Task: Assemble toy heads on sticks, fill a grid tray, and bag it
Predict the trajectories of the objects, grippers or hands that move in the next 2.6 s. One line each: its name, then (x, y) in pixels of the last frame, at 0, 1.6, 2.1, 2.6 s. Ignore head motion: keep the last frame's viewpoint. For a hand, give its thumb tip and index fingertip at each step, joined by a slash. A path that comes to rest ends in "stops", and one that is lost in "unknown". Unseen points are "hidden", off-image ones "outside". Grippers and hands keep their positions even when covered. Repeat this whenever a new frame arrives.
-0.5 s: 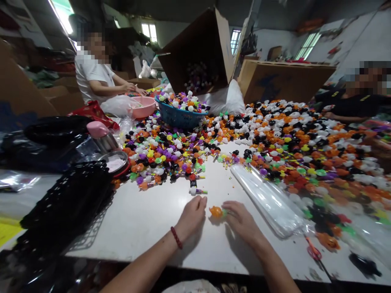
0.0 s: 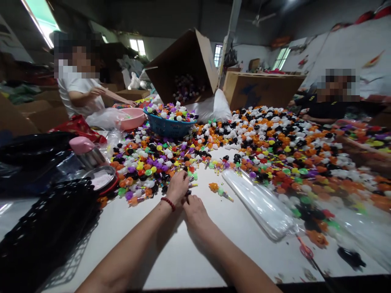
left hand: (188, 176)/(188, 178) (227, 194)/(229, 186) (212, 186)/(211, 181) (201, 175)/(190, 169)
right hand: (187, 209)/(181, 201) (234, 148)/(230, 152) unknown

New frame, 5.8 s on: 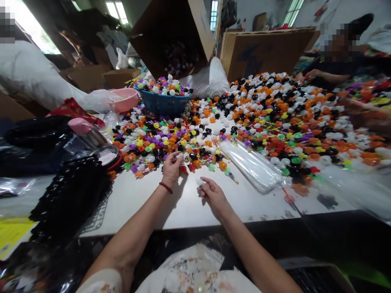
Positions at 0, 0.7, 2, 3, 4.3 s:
white ghost toy head: hidden (189, 200) hidden (217, 186) (217, 186)
toy stick with white collar: (201, 190) (198, 201) (228, 179) stops
orange pumpkin toy head: hidden hidden hidden (176, 185) (174, 197)
left hand: (184, 156)/(182, 154) (189, 192)/(191, 198) (194, 168)/(196, 167) (173, 177)/(179, 179) (173, 188)/(174, 190)
right hand: (202, 184)/(200, 178) (200, 205)/(196, 200) (197, 163)/(196, 163) (178, 188)/(175, 183) (188, 198)/(191, 196)

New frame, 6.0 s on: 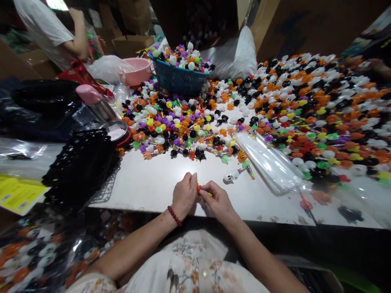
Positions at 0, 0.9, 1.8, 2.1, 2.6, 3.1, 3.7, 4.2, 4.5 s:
orange pumpkin toy head: (197, 188) (233, 164) (233, 164) (233, 164) hidden hidden hidden hidden hidden
toy stick with red collar: (202, 190) (241, 167) stops
black toy head: hidden hidden (191, 174) (195, 177) (231, 157) (226, 158) (221, 160) stops
white skull toy head: (198, 144) (198, 144) (198, 144) (198, 144) (197, 149) (189, 149) (184, 175) (190, 182) (195, 186)
toy stick with orange collar: hidden hidden hidden hidden hidden hidden (196, 173) (197, 183) (198, 187)
right hand: (199, 190)/(201, 194) (209, 148)/(206, 148) (203, 178)/(199, 174) (200, 181)/(197, 186) (230, 156)/(228, 150) (203, 144)/(201, 143) (201, 174)/(196, 172) (197, 184)/(196, 185) (202, 184)/(201, 187)

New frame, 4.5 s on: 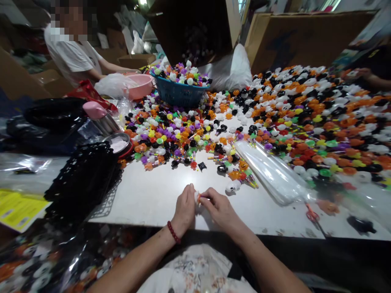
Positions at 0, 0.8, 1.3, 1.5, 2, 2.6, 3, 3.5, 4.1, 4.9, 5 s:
white skull toy head: (197, 197) (236, 184) (236, 184) (236, 184) (236, 184) (236, 184) (236, 184) (236, 184) (236, 184) hidden hidden
toy stick with red collar: (194, 164) (199, 168) (202, 170) (206, 177) (205, 191) (205, 191) (210, 189) (212, 188) (216, 192) hidden hidden
black toy head: hidden hidden hidden hidden hidden hidden (194, 149) (198, 178) (205, 187) hidden hidden
left hand: (191, 184)/(195, 193) (176, 171)/(181, 163) (186, 175)/(188, 171) (189, 167)/(191, 167) (202, 146)/(206, 141) (196, 148)/(199, 144) (194, 150)/(196, 148) (198, 177)/(200, 179) (204, 182)/(207, 188) (195, 167)/(197, 166) (195, 169)/(197, 170)
right hand: (203, 195)/(202, 198) (190, 165)/(188, 162) (201, 172)/(200, 170) (205, 176)/(206, 182) (204, 188)/(210, 192) (206, 193)/(203, 189) (210, 191)/(208, 191) (215, 191)/(212, 189) (218, 195)/(215, 193) (216, 166)/(213, 161) (205, 169)/(200, 162)

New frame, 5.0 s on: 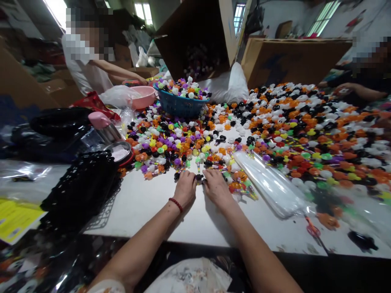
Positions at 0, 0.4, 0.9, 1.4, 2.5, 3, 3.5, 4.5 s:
toy stick with black collar: (199, 177) (206, 183) (218, 191) (213, 193) hidden hidden hidden hidden
left hand: (196, 179)/(198, 180) (199, 169)/(200, 171) (202, 160)/(204, 159) (197, 164)/(198, 162) (193, 165)/(194, 164) unknown
right hand: (206, 180)/(201, 172) (210, 179)/(208, 173) (216, 195)/(214, 185) (214, 195)/(211, 190) unknown

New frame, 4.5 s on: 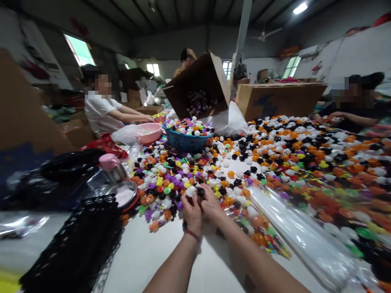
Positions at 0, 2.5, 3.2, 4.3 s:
round white toy head: (191, 191) outside outside hidden
yellow toy stick with black collar: (201, 193) (228, 288) outside hidden
left hand: (194, 194)/(191, 192) outside (213, 281)/outside (200, 239)/(197, 233)
right hand: (199, 197)/(196, 188) outside/(226, 282) outside (256, 250)/(252, 234)

